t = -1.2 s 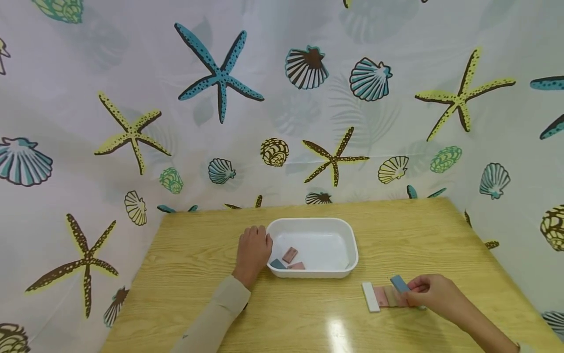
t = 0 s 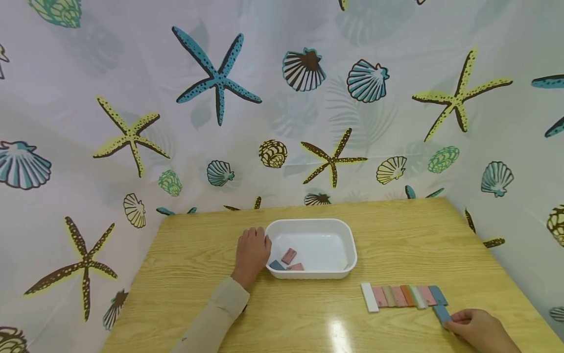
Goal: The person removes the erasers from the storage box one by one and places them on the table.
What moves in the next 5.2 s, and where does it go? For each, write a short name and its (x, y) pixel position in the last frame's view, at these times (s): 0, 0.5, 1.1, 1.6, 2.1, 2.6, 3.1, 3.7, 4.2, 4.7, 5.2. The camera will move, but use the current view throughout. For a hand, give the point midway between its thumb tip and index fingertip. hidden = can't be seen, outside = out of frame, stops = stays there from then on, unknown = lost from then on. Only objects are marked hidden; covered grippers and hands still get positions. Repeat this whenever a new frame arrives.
brownish-pink eraser: (289, 256) (289, 256) (289, 256) (289, 256) (289, 256) (289, 256) (289, 256) (288, 258) (288, 258) (297, 249) (322, 238)

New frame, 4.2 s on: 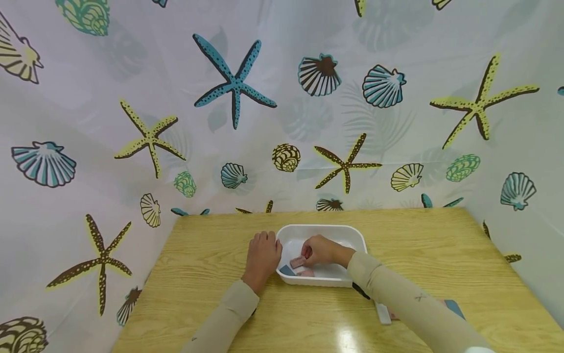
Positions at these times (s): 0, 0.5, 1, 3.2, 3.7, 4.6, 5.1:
brownish-pink eraser: (298, 262) (308, 253) (333, 243) hidden hidden (450, 339) hidden
right hand: (305, 256) (315, 249) (339, 243) unknown

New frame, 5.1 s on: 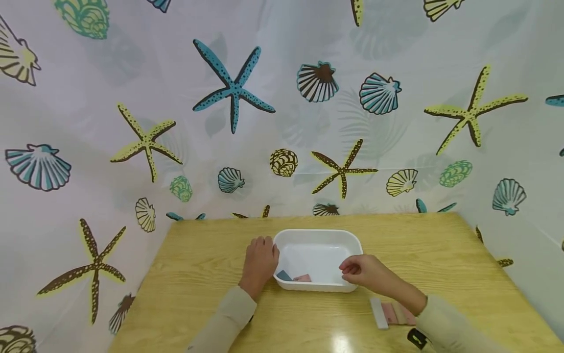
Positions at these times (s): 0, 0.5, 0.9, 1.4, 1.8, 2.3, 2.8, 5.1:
pink eraser: (302, 278) (302, 278) (302, 278) (302, 279) (308, 276) (332, 264) (357, 276) hidden
right hand: (341, 268) (322, 269) (311, 271) (305, 274) (312, 271) (336, 262) (360, 274) unknown

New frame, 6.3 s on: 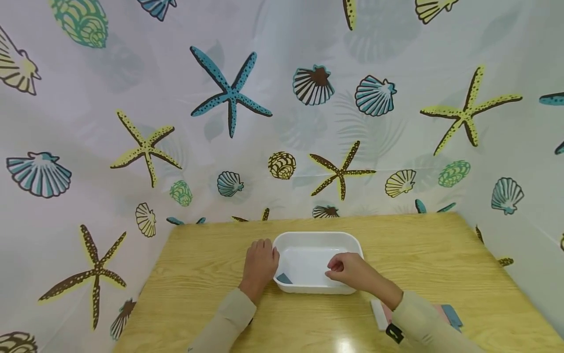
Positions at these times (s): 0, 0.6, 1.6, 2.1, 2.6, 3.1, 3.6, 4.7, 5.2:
blue eraser: (283, 278) (283, 278) (283, 278) (290, 273) (316, 261) (344, 270) (375, 284) (417, 340) (413, 339)
right hand: (327, 268) (311, 275) (290, 276) (296, 271) (321, 262) (348, 270) (377, 284) (417, 336) (412, 339)

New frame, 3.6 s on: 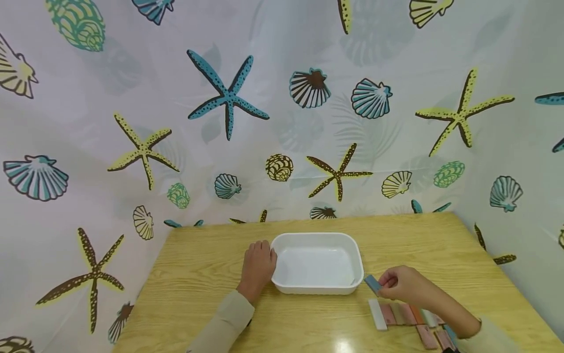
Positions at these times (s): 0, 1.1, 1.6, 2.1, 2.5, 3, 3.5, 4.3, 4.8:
blue eraser: (373, 284) (414, 339) stops
right hand: (375, 285) (414, 335) (409, 339) (404, 326) (374, 273) (351, 262) (343, 265) (347, 273) (343, 274)

